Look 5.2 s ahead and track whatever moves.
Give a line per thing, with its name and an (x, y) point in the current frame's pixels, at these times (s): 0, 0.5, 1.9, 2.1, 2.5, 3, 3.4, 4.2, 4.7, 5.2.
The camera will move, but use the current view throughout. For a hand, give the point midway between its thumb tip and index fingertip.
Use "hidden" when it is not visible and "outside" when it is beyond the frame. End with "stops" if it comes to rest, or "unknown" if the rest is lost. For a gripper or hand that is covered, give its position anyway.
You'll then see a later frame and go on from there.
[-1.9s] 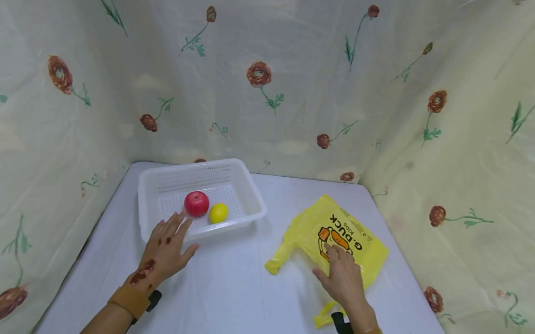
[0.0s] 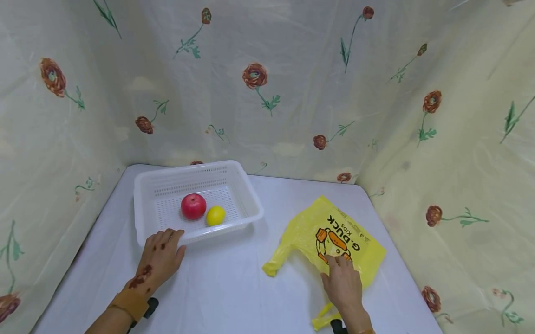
left hand: (201, 235) (201, 235) (200, 233) (200, 233) (200, 236) (200, 241) (201, 245) stops

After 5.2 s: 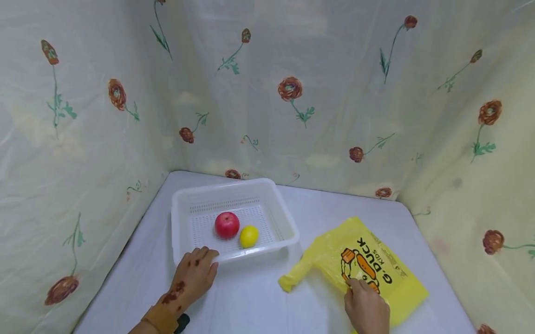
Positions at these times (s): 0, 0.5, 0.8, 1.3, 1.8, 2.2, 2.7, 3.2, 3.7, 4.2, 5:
left hand: (232, 253) (232, 254) (233, 254) (233, 253) (235, 243) (238, 235) (244, 227) (247, 221) stops
right hand: (352, 278) (352, 280) (353, 280) (355, 277) (358, 278) (361, 278) (368, 279) (368, 277) (369, 277) stops

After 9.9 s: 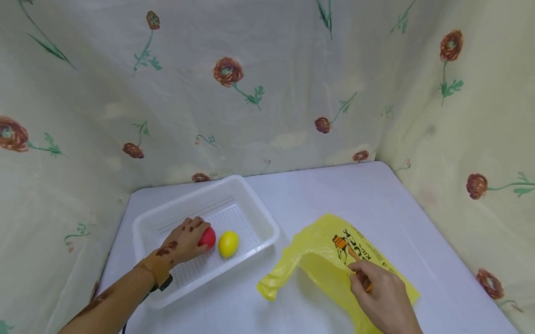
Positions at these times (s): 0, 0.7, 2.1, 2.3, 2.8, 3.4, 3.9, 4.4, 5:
red apple: (206, 238) (204, 238) (199, 251) (198, 254) (210, 269) (250, 294) (289, 300) (301, 299) (308, 298)
yellow plastic bag with duck print: (338, 258) (336, 258) (332, 261) (332, 260) (331, 259) (328, 261) (327, 261) stops
left hand: (223, 233) (220, 233) (216, 245) (216, 246) (228, 261) (267, 281) (302, 285) (314, 284) (320, 286)
right hand: (352, 266) (350, 264) (349, 259) (348, 258) (345, 258) (344, 259) (342, 259) stops

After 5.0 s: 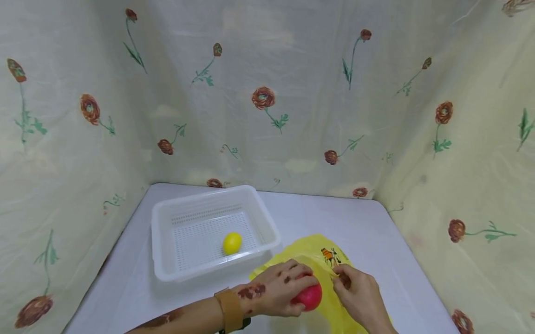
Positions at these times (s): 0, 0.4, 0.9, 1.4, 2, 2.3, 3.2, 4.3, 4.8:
red apple: (308, 293) (310, 296) (314, 293) (315, 294) (317, 298) (315, 300) (316, 304) hidden hidden
yellow plastic bag with duck print: (324, 266) (324, 267) (325, 268) (326, 269) (327, 270) (326, 270) (321, 275) stops
left hand: (319, 285) (322, 286) (325, 283) (327, 283) (324, 288) (321, 292) (321, 295) (303, 300) unknown
right hand: (337, 269) (338, 270) (336, 272) (335, 275) (331, 278) (329, 280) (326, 286) stops

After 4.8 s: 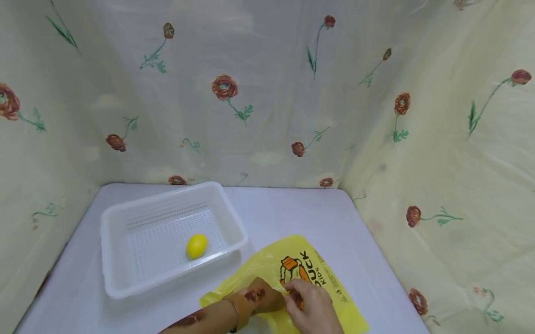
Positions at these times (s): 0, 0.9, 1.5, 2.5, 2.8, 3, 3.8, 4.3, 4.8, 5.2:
right hand: (291, 285) (294, 275) (295, 274) (298, 273) (299, 274) (299, 274) (300, 276) (300, 274) (301, 273) (304, 273)

